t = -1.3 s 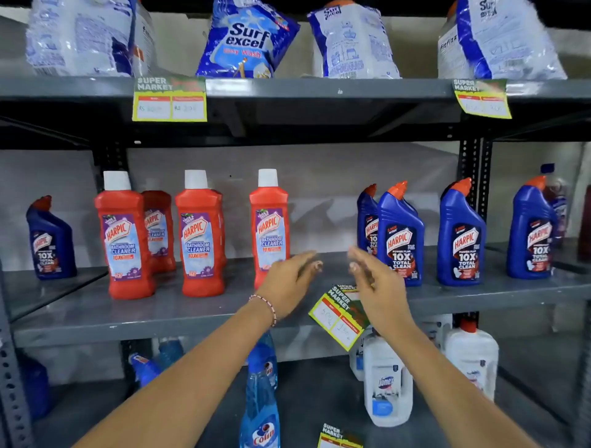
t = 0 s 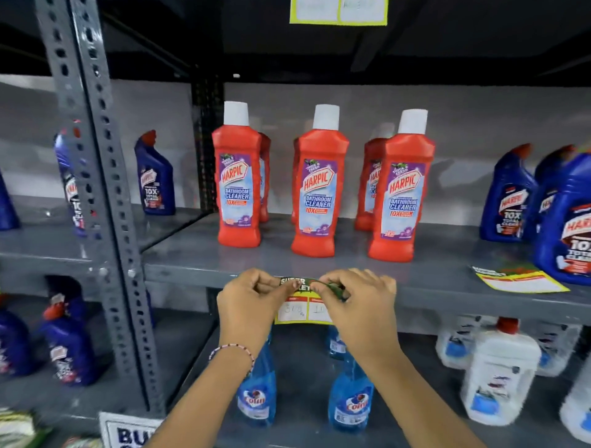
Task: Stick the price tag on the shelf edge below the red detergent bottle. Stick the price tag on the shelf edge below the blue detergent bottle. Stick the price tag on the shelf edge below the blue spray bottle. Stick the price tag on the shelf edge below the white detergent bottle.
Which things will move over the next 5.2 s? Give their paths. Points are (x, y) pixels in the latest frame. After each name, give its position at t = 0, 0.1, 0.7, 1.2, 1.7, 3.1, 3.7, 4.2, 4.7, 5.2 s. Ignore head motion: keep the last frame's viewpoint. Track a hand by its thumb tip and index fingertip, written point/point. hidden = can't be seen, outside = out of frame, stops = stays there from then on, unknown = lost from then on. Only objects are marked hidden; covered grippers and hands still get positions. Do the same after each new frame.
yellow and green price tag: (519, 279) (519, 279) (504, 279) (563, 290) outside outside stops
left hand: (293, 283)/(279, 289) (289, 281)/(272, 281) (442, 264)/(446, 258) (533, 275)/(528, 268) outside outside outside outside outside (403, 445)/(409, 447)
right hand: (315, 285)/(322, 287) (316, 287)/(325, 283) (516, 282)/(507, 273) (574, 288)/outside outside outside outside outside outside outside/(433, 437)

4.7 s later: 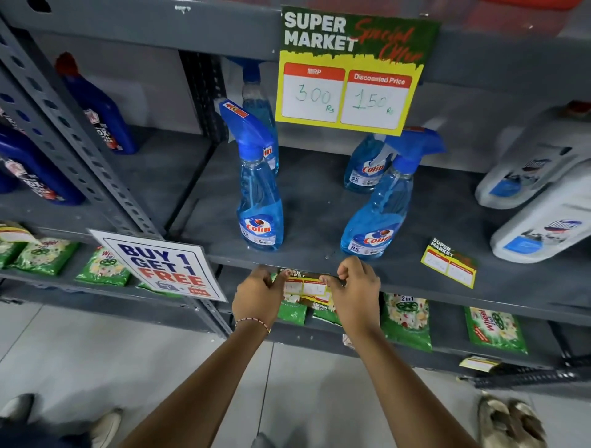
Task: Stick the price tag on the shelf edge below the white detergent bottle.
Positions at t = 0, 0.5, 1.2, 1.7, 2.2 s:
yellow and green price tag: (450, 263) (444, 258) (505, 294) (555, 328) (557, 325)
left hand: (284, 271)/(271, 286) (420, 275)/(428, 278) (525, 286)/(520, 286) (583, 321)/(562, 326) (576, 312)/(540, 317)
right hand: (326, 281)/(341, 277) (456, 281)/(451, 268) (558, 309)/(566, 292) outside outside

